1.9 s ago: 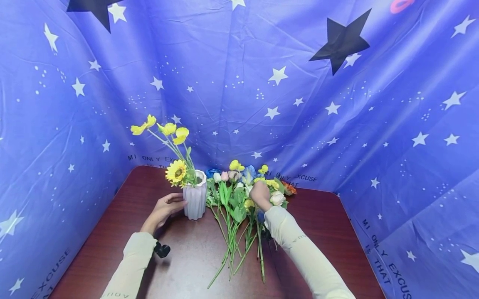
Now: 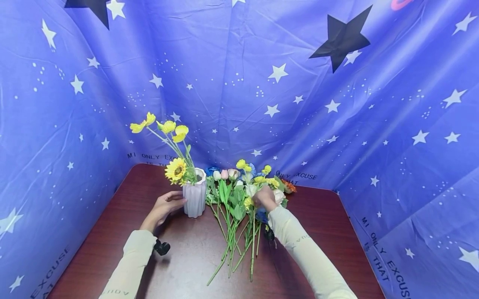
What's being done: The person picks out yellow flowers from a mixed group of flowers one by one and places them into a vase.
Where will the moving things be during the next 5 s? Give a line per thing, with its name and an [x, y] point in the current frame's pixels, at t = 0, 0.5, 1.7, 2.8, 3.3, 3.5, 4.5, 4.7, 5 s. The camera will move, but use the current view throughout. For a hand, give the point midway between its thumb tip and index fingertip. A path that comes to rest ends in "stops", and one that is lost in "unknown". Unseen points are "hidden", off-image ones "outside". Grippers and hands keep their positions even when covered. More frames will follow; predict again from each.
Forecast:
yellow poppy stem with several blooms: [254, 199] [256, 197] [249, 191] [249, 178] [250, 161] [252, 152] [267, 122] [267, 121] [257, 123]
right hand: [262, 202] [263, 201] [258, 193] [256, 188] [257, 169] [258, 162] [263, 129] [261, 127] [253, 130]

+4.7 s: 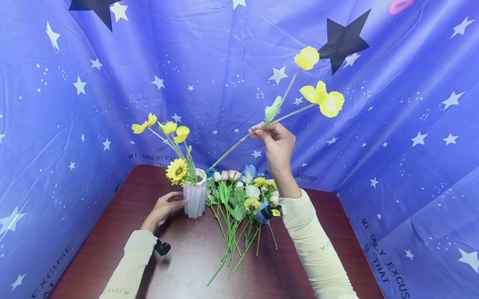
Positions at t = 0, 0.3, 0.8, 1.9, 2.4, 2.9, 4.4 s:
yellow poppy stem with several blooms: [267, 122] [258, 124] [239, 132] [213, 149] [203, 155] [201, 157] [197, 152]
right hand: [261, 128] [254, 131] [239, 138] [216, 156] [211, 162] [209, 165] [236, 176]

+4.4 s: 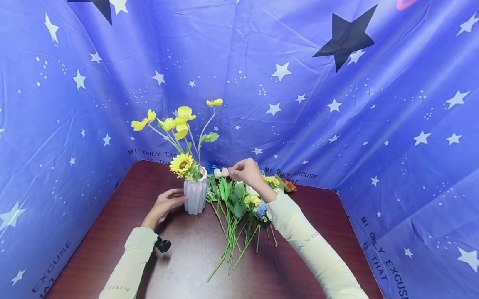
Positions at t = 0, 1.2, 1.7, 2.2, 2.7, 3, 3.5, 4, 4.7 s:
right hand: [236, 174] [256, 217] [254, 235] [254, 241] [252, 240] [251, 240] [251, 242] [250, 242] [252, 237]

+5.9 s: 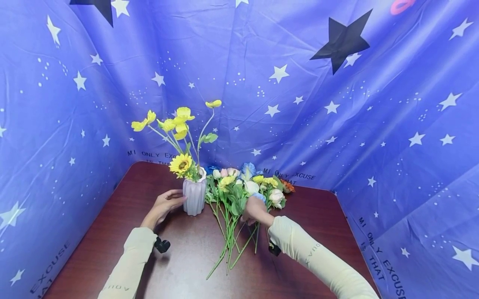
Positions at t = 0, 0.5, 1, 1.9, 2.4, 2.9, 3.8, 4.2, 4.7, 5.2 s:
yellow carnation: [237, 202] [239, 197] [244, 190] [245, 181] [244, 180] [244, 173] [254, 143] [256, 139] [257, 131] [258, 125]
right hand: [250, 219] [250, 211] [248, 199] [248, 193] [247, 192] [247, 187] [250, 156] [253, 149] [255, 144] [254, 138]

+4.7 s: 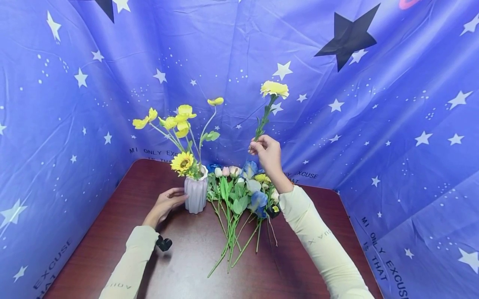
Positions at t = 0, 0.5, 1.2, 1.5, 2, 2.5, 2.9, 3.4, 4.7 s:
yellow carnation: [260, 130] [260, 123] [249, 123] [239, 128] [229, 134] [221, 139] [215, 145] [210, 149] [203, 151]
right hand: [257, 143] [256, 136] [244, 135] [234, 140] [224, 147] [217, 153] [213, 159] [209, 165] [207, 169]

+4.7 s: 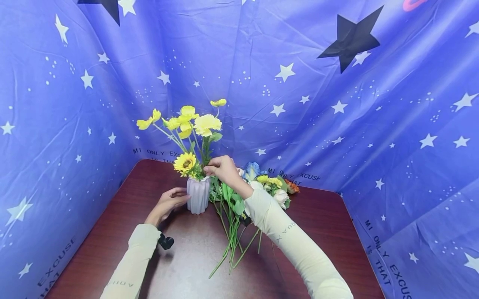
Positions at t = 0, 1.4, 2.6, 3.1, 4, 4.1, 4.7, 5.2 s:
yellow carnation: [206, 152] [201, 154] [198, 166] stops
right hand: [209, 170] [209, 170] [209, 171] [210, 171] [242, 168] [246, 170] [268, 189] [281, 201]

